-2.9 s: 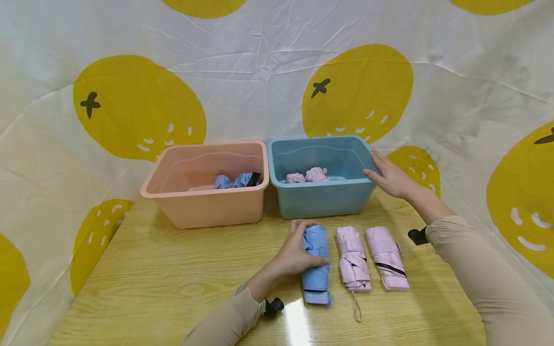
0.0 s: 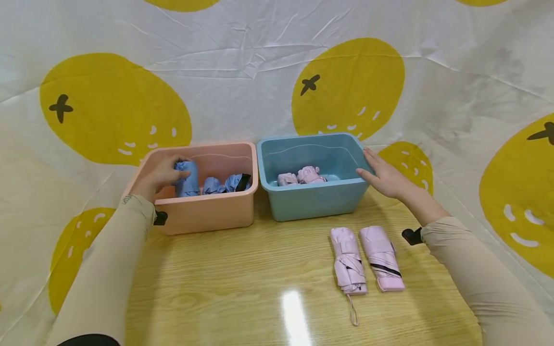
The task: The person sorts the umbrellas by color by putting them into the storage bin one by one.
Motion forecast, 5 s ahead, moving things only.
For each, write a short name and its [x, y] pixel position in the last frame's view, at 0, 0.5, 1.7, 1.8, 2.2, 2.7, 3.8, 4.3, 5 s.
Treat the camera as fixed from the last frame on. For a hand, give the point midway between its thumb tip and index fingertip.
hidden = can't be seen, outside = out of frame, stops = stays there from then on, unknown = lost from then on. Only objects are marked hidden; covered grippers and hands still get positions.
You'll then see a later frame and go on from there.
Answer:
left hand: [187, 167] [190, 176] [185, 164] [186, 160] [192, 152] [239, 175] [347, 241] [355, 244] [351, 245]

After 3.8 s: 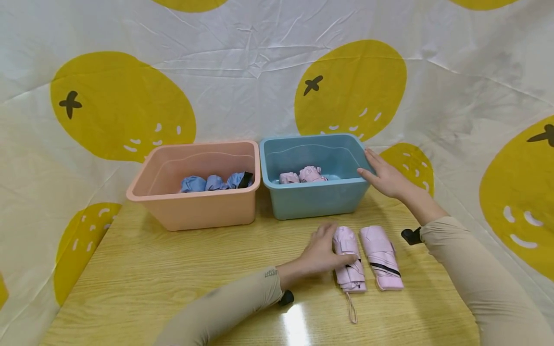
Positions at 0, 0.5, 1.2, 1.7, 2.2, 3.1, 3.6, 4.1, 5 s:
pink folded umbrella with wrist loop: [349, 259] [350, 259] [347, 259] [346, 251] [342, 217] [325, 148] [330, 159] [332, 167] [331, 175]
left hand: [347, 239] [355, 243] [350, 243] [349, 235] [342, 199] [322, 132] [330, 146] [335, 158] [337, 162]

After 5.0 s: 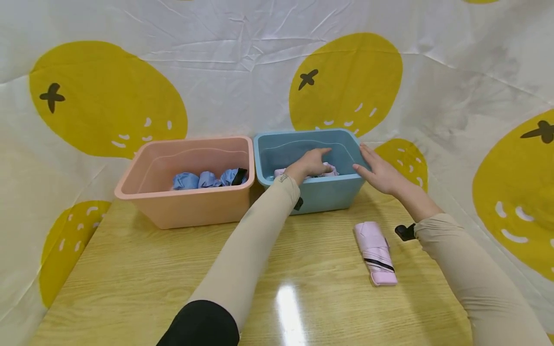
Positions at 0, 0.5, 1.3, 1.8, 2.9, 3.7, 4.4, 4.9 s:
pink folded umbrella with black stripe: [376, 253] [376, 253] [376, 253] [376, 254] [386, 227] [375, 170] [338, 137] [323, 157]
left hand: [332, 158] [313, 146] [271, 171] [272, 176] stops
right hand: [358, 156] [365, 153] [381, 221] [370, 238] [391, 210] [386, 153] [342, 119] [323, 145]

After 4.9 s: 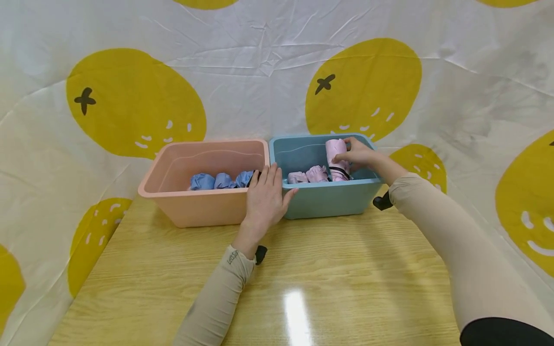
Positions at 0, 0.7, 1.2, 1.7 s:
pink folded umbrella with black stripe: [338, 161] [329, 168] [330, 171] [333, 174]
right hand: [338, 149] [331, 164] [332, 168] [336, 172]

